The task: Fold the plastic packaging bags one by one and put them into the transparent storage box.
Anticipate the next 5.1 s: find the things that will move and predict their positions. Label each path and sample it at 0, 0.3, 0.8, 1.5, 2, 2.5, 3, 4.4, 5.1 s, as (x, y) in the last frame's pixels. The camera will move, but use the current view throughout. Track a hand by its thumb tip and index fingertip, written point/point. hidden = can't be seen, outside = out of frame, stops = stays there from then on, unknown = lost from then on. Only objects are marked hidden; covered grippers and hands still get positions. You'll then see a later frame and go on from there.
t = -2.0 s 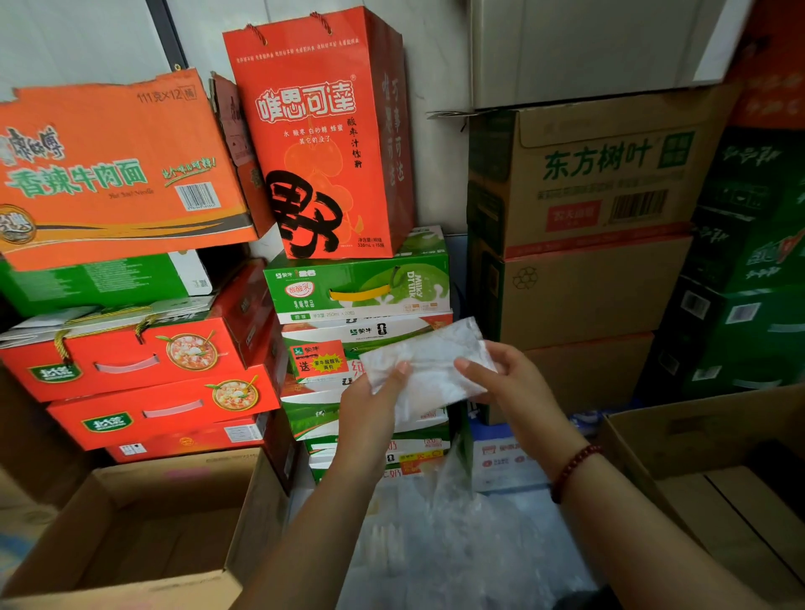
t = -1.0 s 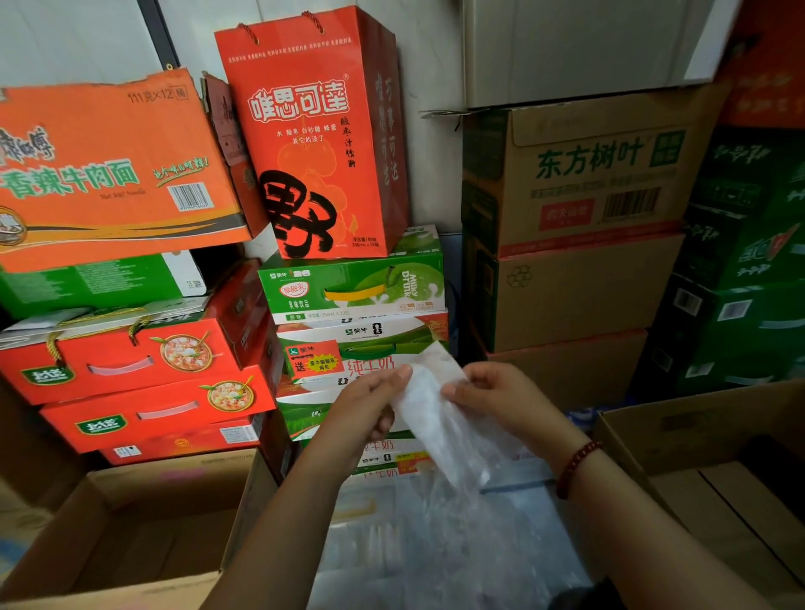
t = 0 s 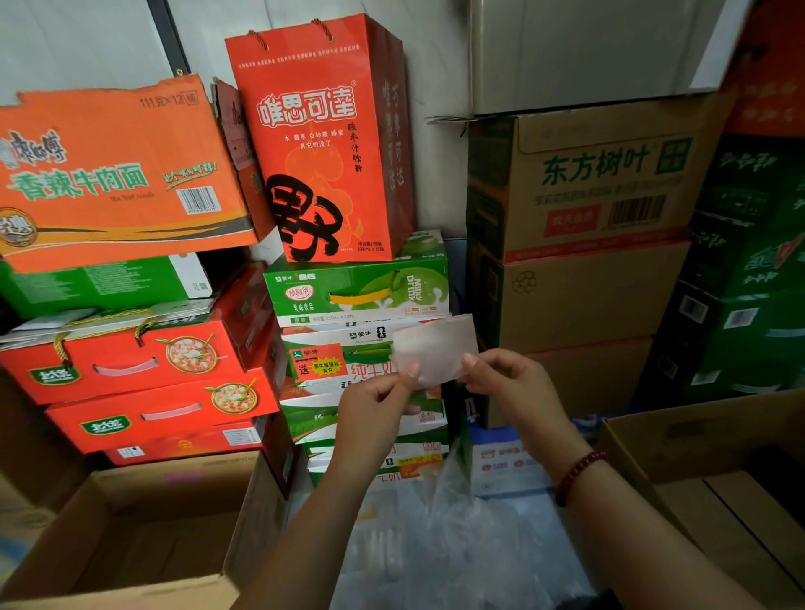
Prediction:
translucent white plastic bag: (435, 350) (434, 351) (424, 375) (445, 412) (422, 385) (429, 374) (429, 375) (372, 466) (367, 510)
left hand: (417, 365)/(431, 378) (415, 367)/(422, 395) (412, 362)/(410, 345) (437, 385)/(440, 375) (416, 374)/(422, 374) (414, 374)/(420, 386) (422, 369)/(421, 378) (364, 456)/(366, 451) (354, 508)/(356, 499)
right hand: (464, 358)/(462, 371) (464, 356)/(464, 372) (450, 372)/(461, 389) (451, 374)/(447, 368) (440, 376)/(434, 392) (453, 370)/(446, 381) (450, 365)/(453, 389) (382, 453)/(378, 450) (374, 494)/(372, 493)

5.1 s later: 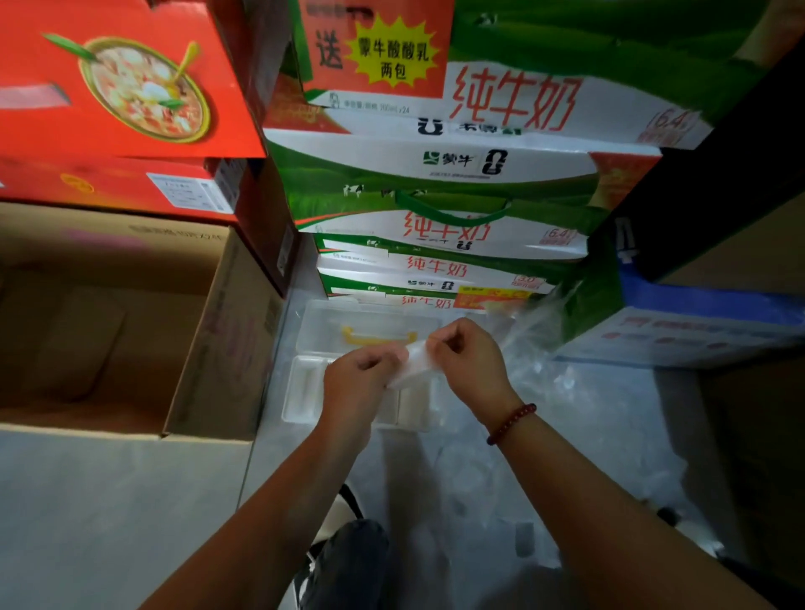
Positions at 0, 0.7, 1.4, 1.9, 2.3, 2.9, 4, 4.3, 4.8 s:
translucent white plastic bag: (415, 360) (387, 390) (392, 382) (442, 389) (451, 400) hidden hidden hidden hidden
clear plastic bag with handles: hidden hidden hidden hidden (545, 390) (580, 397) hidden hidden hidden
left hand: (398, 358)/(405, 349) (388, 392)/(380, 381) (397, 393)/(392, 378) (455, 381)/(451, 368) (541, 400)/(529, 376) (579, 349)/(559, 341) unknown
right hand: (432, 341)/(432, 342) (391, 363)/(386, 366) (410, 383)/(404, 379) (509, 387)/(503, 374) (579, 418)/(629, 396) (619, 387)/(619, 389) unknown

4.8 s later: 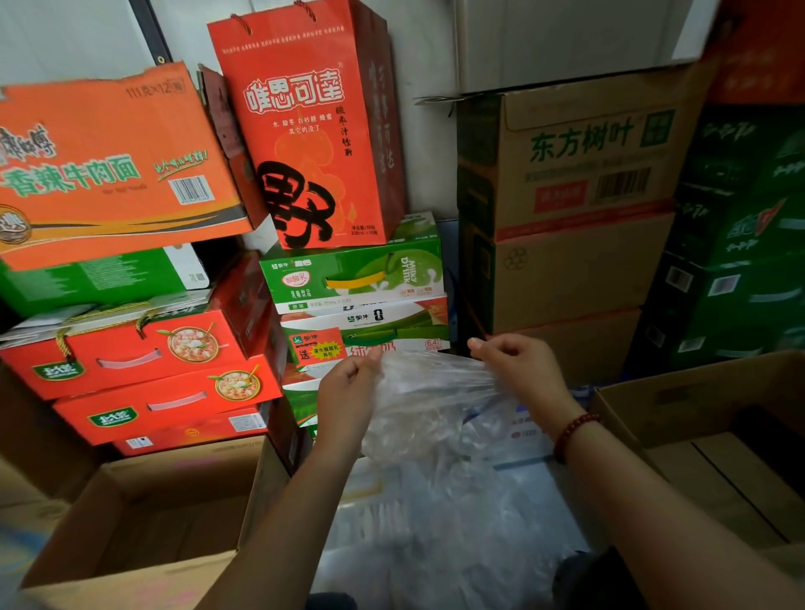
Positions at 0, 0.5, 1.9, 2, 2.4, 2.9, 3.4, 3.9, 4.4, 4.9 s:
clear plastic bag with handles: (430, 402) (431, 412) (429, 387) (431, 389) (433, 416) (414, 406) (410, 403) (413, 403) (434, 398) (443, 440)
left hand: (375, 346)/(381, 380) (412, 347)/(418, 378) (393, 345)/(402, 353) (397, 347)/(405, 355) (424, 364)/(430, 355) (367, 345)/(377, 348) (351, 339)/(365, 342) (347, 336)/(373, 352) (351, 336)/(369, 363) (437, 374)/(441, 366)
right hand: (469, 339)/(470, 359) (436, 369)/(434, 366) (433, 358)/(433, 347) (445, 348)/(441, 348) (435, 362)/(433, 375) (439, 371)/(443, 380) (472, 353)/(459, 357) (454, 343)/(450, 350) (482, 323)/(474, 341) (441, 354)/(436, 364)

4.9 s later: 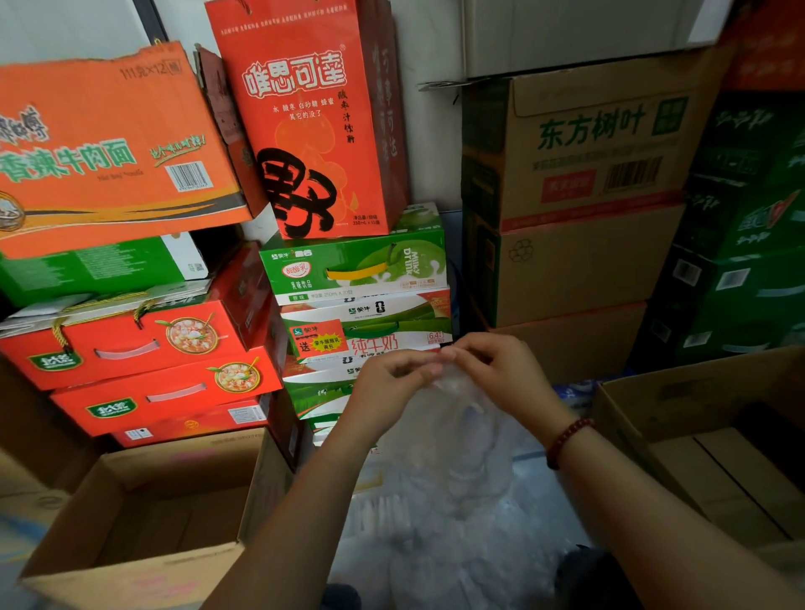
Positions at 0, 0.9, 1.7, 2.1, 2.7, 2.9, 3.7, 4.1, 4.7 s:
clear plastic bag with handles: (447, 434) (403, 389) (396, 386) (396, 374) (395, 378) (399, 387) (459, 419) (448, 412) (447, 410)
left hand: (441, 366)/(445, 358) (332, 321)/(355, 339) (311, 335)/(328, 345) (314, 339)/(326, 343) (304, 332)/(320, 339) (319, 325)/(333, 336) (430, 360)/(431, 364) (389, 336)/(398, 343) (420, 334)/(433, 335)
right hand: (445, 346)/(440, 356) (469, 335)/(455, 343) (509, 328)/(503, 328) (513, 326)/(506, 323) (510, 330)/(504, 334) (506, 330)/(503, 321) (470, 331)/(466, 336) (507, 321)/(502, 324) (440, 360)/(440, 362)

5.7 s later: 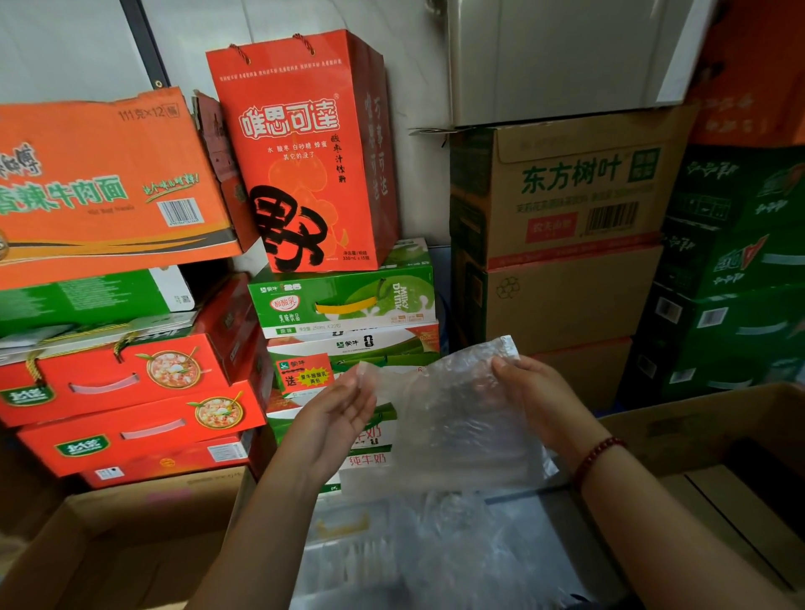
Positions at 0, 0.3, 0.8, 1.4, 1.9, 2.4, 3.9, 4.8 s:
clear plastic bag with handles: (450, 421) (443, 422) (433, 420) (431, 416) (428, 411) (438, 438) (423, 408) (437, 416)
left hand: (357, 381)/(367, 369) (354, 381)/(360, 376) (319, 381)/(325, 376) (311, 381)/(317, 374) (308, 382)/(313, 376) (377, 390)/(376, 374) (346, 360)/(363, 363) (383, 403)/(387, 403)
right hand: (488, 360)/(476, 370) (481, 360)/(471, 376) (504, 350)/(492, 375) (499, 348)/(489, 374) (512, 346)/(502, 372) (467, 360)/(453, 367) (466, 375)/(475, 342) (483, 391)/(479, 392)

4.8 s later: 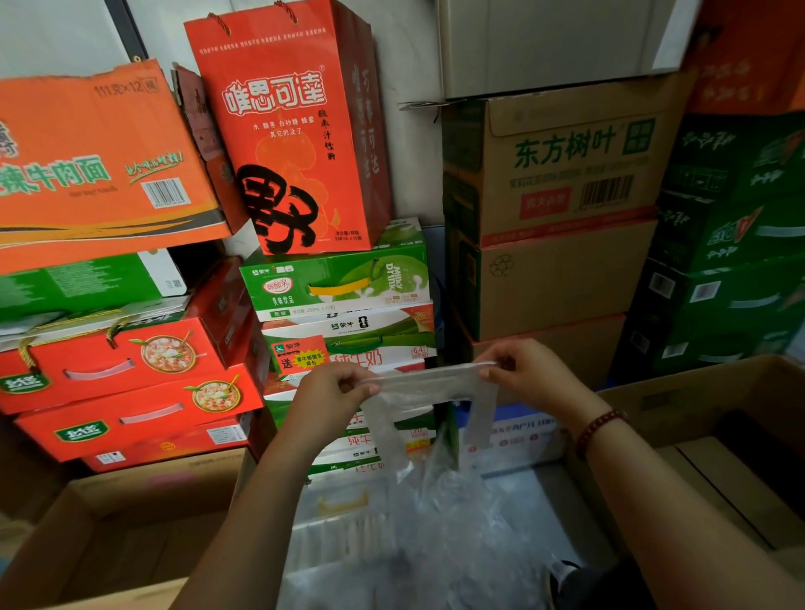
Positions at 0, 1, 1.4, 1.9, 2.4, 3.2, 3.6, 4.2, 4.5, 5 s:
clear plastic bag with handles: (430, 392) (429, 390) (436, 385) (414, 364) (428, 383) (437, 389) (450, 385) (457, 374) (461, 365) (450, 389)
left hand: (377, 380)/(381, 380) (339, 336)/(350, 343) (367, 342)/(386, 356) (359, 348)/(365, 372) (348, 336)/(389, 356) (410, 372)/(410, 399) (422, 363)/(423, 387) (412, 371)/(430, 362) (398, 364)/(417, 362) (378, 352)/(397, 360)
right hand: (476, 367)/(471, 368) (487, 322)/(482, 333) (500, 320)/(495, 330) (477, 338)/(476, 359) (484, 336)/(485, 352) (440, 377)/(435, 382) (432, 381)/(436, 384) (438, 377)/(431, 369) (440, 366)/(435, 366) (484, 353)/(467, 348)

